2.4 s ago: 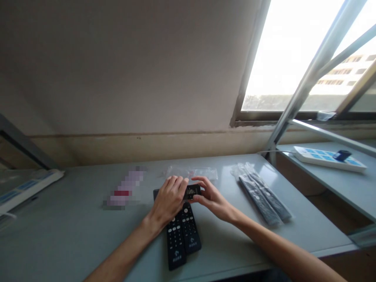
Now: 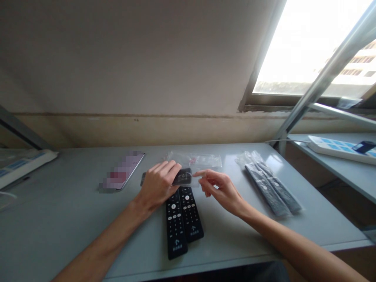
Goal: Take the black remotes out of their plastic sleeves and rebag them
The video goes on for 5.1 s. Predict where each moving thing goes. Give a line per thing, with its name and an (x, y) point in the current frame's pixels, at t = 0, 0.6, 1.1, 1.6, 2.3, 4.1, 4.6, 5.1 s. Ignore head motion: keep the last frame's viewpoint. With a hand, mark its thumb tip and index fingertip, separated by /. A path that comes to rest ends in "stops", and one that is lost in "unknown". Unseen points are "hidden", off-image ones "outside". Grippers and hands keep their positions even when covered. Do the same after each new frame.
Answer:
black remote control: (167, 178) (160, 182) (172, 175) (185, 166) (243, 168) (247, 184) stops
clear plastic sleeve: (173, 178) (166, 182) (186, 172) (192, 163) (246, 160) (245, 181) stops
left hand: (179, 174)/(178, 175) (178, 176)/(180, 177) (176, 174)/(187, 158) (174, 172)/(183, 158) (187, 174)/(192, 155) (178, 173)/(183, 165) (176, 172)/(182, 165) (174, 172)/(181, 166)
right hand: (199, 181)/(193, 179) (197, 194)/(181, 183) (202, 185)/(191, 186) (208, 166)/(203, 158) (245, 161)/(247, 144) unknown

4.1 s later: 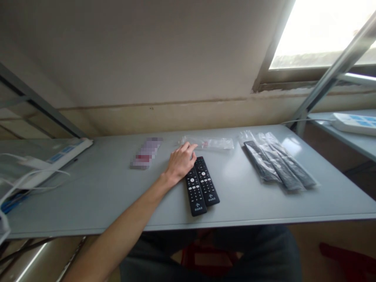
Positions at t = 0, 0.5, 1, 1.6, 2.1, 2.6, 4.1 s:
clear plastic sleeve: hidden hidden hidden (205, 144) (205, 144) (203, 136) (200, 147)
left hand: (193, 153)/(197, 147) (191, 153)/(196, 147) (189, 152)/(195, 147) (189, 151)/(194, 149) (186, 143)/(182, 130) (184, 139)/(176, 126) (173, 143)/(190, 128)

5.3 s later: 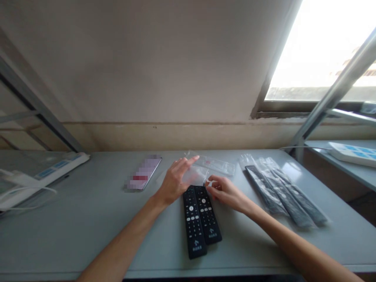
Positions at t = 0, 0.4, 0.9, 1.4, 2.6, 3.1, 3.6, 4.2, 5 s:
black remote control: (207, 213) (212, 210) (219, 194) (213, 185) (224, 181) (216, 178) (206, 169) (205, 168) (211, 167)
clear plastic sleeve: (194, 175) (189, 175) (181, 171) (181, 172) (165, 192) (162, 192) (157, 183) (189, 170) (201, 170)
left hand: (197, 174)/(200, 160) (199, 180)/(195, 172) (186, 167)/(195, 166) (193, 169)/(190, 169) (196, 182)/(201, 181) (190, 181)/(193, 179) (185, 175)/(188, 171) (193, 175)/(198, 157) (204, 180)/(199, 165)
right hand: (205, 187)/(206, 188) (204, 201)/(201, 185) (214, 194)/(205, 180) (217, 189)/(198, 177) (218, 184)/(202, 175) (210, 183)/(209, 165) (222, 164)/(218, 165) (221, 165)/(227, 164) (231, 158)/(234, 159)

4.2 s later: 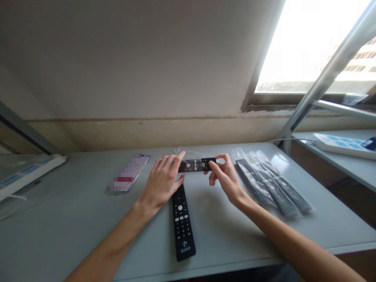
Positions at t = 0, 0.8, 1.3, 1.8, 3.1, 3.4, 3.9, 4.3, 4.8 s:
clear plastic sleeve: (177, 168) (190, 167) (192, 167) stops
left hand: (182, 173)/(186, 154) (193, 177)/(188, 162) (194, 176)/(190, 165) (193, 174)/(190, 165) (192, 174)/(192, 169) (191, 173)/(193, 169) (190, 172)/(191, 172) stops
right hand: (210, 161)/(217, 160) (220, 154)/(224, 154) (219, 154)/(223, 155) (214, 158)/(218, 159) (209, 163)/(214, 163) (210, 163)/(214, 162) stops

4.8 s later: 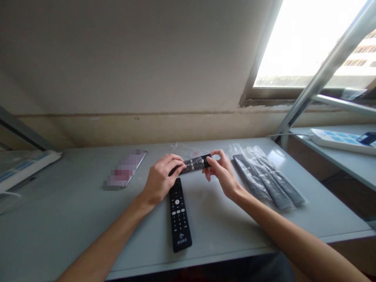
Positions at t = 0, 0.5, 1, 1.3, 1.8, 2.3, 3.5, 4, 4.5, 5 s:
black remote control: (190, 164) (190, 163) (190, 163) (190, 164) (188, 165) (184, 168) (166, 172) (163, 176) (178, 166) (183, 159)
clear plastic sleeve: (190, 164) (190, 163) (189, 163) (190, 164) (189, 165) (186, 167) (173, 168) (173, 169) (184, 162) (188, 153)
left hand: (185, 166)/(186, 168) (186, 166)/(188, 166) (189, 168)/(189, 157) (190, 172)/(189, 158) (190, 172)/(189, 160) (189, 172)/(189, 159) (187, 169)/(186, 155) (188, 172)/(190, 156) (188, 170)/(185, 146) (187, 169)/(184, 150)
right hand: (208, 156)/(213, 156) (209, 155)/(213, 156) (210, 156)/(214, 155) (208, 156)/(214, 156) (207, 155)/(211, 161) (204, 159)/(209, 162) (198, 166)/(190, 160) (194, 171)/(183, 164) (211, 154)/(201, 148) (216, 150)/(216, 136)

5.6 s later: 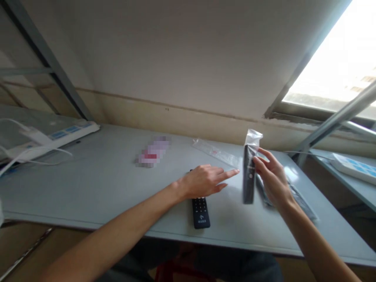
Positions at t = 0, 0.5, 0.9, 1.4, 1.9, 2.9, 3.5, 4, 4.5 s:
black remote control: (248, 174) (260, 186) (253, 183) (255, 185) stops
clear plastic sleeve: (250, 167) (258, 181) (252, 179) (254, 179) stops
black remote control: (199, 201) (199, 201) (199, 201) (199, 201) (199, 201) (199, 201) (198, 199) (221, 182) (225, 181)
clear plastic sleeve: (216, 153) (216, 153) (216, 153) (216, 153) (213, 149) (198, 139) (187, 146) (198, 150) (199, 154)
left hand: (225, 184)/(237, 171) (214, 176)/(224, 174) (209, 173)/(216, 173) (206, 170)/(215, 171) (194, 151)/(199, 148) (207, 156)/(207, 146) (180, 145)/(189, 138) (201, 151)/(203, 143) (203, 153)/(203, 154)
right hand: (252, 157)/(252, 150) (258, 168)/(261, 157) (252, 168)/(249, 160) (247, 173)/(244, 171) (224, 162)/(219, 151) (211, 161)/(208, 162) (193, 187)/(186, 183) (208, 176)/(201, 164) (218, 182)/(210, 161)

